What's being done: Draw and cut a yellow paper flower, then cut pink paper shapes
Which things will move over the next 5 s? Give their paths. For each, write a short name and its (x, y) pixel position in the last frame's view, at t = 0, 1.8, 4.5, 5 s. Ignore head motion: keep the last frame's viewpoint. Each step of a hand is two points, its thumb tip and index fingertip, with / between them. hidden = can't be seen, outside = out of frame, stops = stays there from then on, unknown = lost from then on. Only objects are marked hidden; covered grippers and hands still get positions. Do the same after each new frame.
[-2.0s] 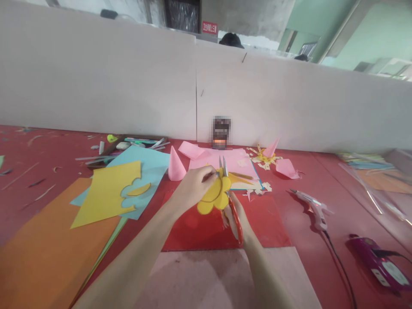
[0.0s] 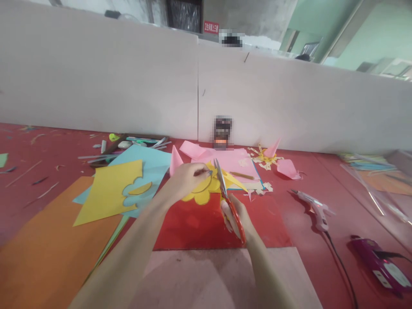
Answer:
yellow paper flower: (202, 189) (221, 209) stops
scissors with yellow and red handles: (226, 195) hidden (223, 176) (225, 176)
yellow paper offcut: (230, 179) (218, 176) hidden (145, 165)
left hand: (209, 172)/(208, 179) (199, 181)/(197, 173) unknown

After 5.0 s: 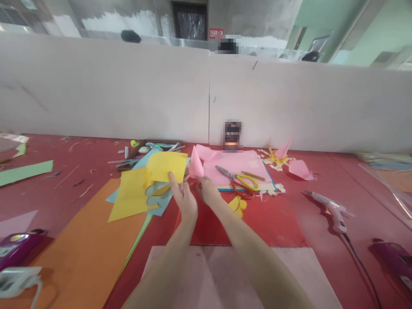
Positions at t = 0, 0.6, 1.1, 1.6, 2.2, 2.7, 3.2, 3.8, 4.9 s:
yellow paper flower: (238, 206) (238, 206) (238, 206) (236, 206) (236, 204) (233, 195) (230, 198) (227, 199) (225, 200)
scissors with yellow and red handles: (235, 179) (235, 179) (235, 179) (235, 179) (235, 179) (235, 179) (235, 179) (235, 179) (240, 170)
yellow paper offcut: (167, 167) (165, 178) stops
left hand: (186, 181)/(170, 172) (185, 185)/(178, 176) (213, 187)/(213, 184) (231, 209)/(227, 201) (229, 208)/(226, 208) (225, 193)/(223, 190) (225, 195)/(225, 195) (224, 194)/(223, 197) (222, 196)/(222, 198)
right hand: (199, 187)/(194, 179) (250, 197)/(243, 194) (253, 197)/(250, 195) (251, 194)/(251, 193) (246, 194)/(243, 193) (237, 199)/(237, 205) (239, 198)/(239, 204) (234, 203)/(233, 210) (246, 179)/(246, 171)

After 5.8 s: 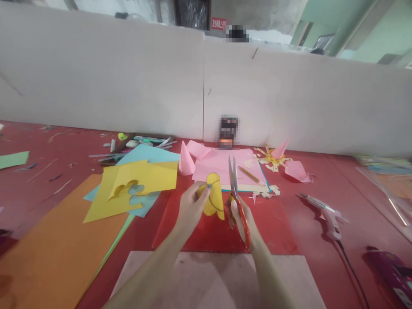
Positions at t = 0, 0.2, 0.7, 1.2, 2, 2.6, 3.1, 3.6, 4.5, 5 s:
yellow paper flower: (214, 196) (225, 177) (225, 185) (223, 185) (225, 187) (225, 187) (225, 188) (218, 188) stops
scissors with yellow and red handles: (239, 188) (241, 193) (239, 194) (237, 195) (238, 194) (238, 194) (252, 186) stops
left hand: (209, 185)/(210, 191) (223, 171)/(221, 176) (221, 175)/(222, 179) (220, 176)/(220, 179) (222, 178)/(222, 183) (223, 178)/(221, 184) (222, 178)/(221, 185) (217, 183)/(215, 187) (214, 186)/(213, 190) (217, 184)/(210, 193)

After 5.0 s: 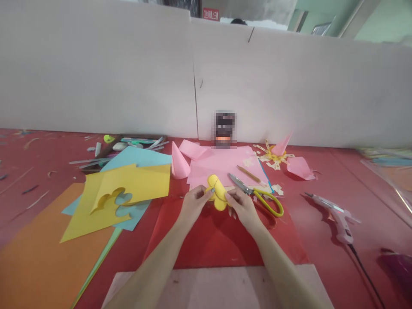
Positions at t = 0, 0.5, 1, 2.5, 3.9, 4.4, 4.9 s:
yellow paper flower: (217, 192) (214, 203) (221, 198) (223, 191) (223, 188) (221, 186) (221, 194)
left hand: (214, 189)/(208, 199) (216, 193)/(203, 203) (217, 194)/(203, 203) (212, 190)/(208, 197) (211, 188)/(209, 196) (210, 188)/(208, 193) (200, 189)/(205, 190)
right hand: (226, 194)/(226, 198) (220, 204)/(212, 200) (229, 194)/(224, 193) (238, 188)/(241, 194) (241, 186)/(240, 190) (237, 188)/(236, 188) (238, 191)/(233, 192)

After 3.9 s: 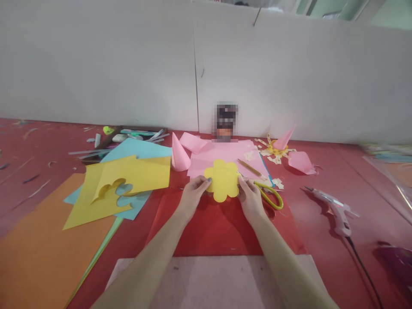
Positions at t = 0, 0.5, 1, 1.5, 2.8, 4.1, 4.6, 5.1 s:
yellow paper flower: (223, 180) (221, 178) (220, 187) (219, 194) (216, 208) stops
pink paper cone: (180, 155) (180, 155) (180, 155) (180, 155) (217, 197) (216, 201) stops
left hand: (210, 180)/(209, 188) (210, 180)/(208, 185) (200, 181)/(205, 182) (208, 186)/(213, 179) (223, 195)/(218, 167) (178, 184)/(187, 179) (185, 188)/(194, 187) (185, 187)/(194, 186)
right hand: (241, 179)/(239, 183) (237, 181)/(236, 181) (238, 184)/(233, 184) (230, 191)/(228, 183) (230, 195)/(225, 183) (241, 194)/(231, 189) (242, 196)/(233, 197) (240, 196)/(231, 198)

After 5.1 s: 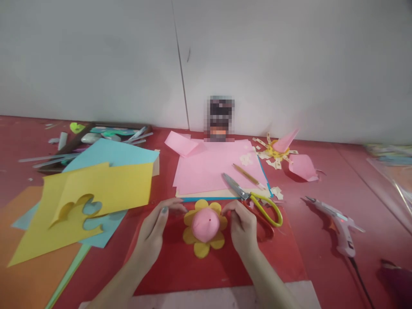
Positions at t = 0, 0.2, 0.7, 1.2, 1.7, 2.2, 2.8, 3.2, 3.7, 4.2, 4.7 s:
yellow paper flower: (205, 228) (205, 228) (205, 228) (205, 228) (205, 228) (205, 228) (205, 228) (205, 228) (205, 228) (206, 230) (208, 239)
scissors with yellow and red handles: (248, 197) (248, 197) (248, 197) (258, 200) (257, 203) (257, 203) (259, 204) (273, 199) (278, 204) stops
pink paper cone: (205, 224) (205, 224) (207, 223) (204, 218) (153, 180) (159, 179) (155, 177) stops
left hand: (167, 209)/(180, 204) (175, 211)/(186, 204) (198, 228)/(200, 204) (204, 235)/(201, 204) (169, 191)/(149, 175) (164, 192)/(143, 174) (173, 198)/(177, 189) (174, 199)/(177, 190) (194, 216)/(189, 209) (201, 227)/(198, 205) (202, 233)/(210, 219)
right hand: (234, 215)/(224, 218) (233, 213)/(223, 213) (237, 216)/(228, 209) (258, 214)/(248, 210) (248, 211)/(238, 209) (247, 213)/(236, 209) (251, 213)/(242, 208) (259, 209)/(252, 203) (236, 210)/(232, 205) (224, 215)/(224, 210) (219, 222)/(217, 221)

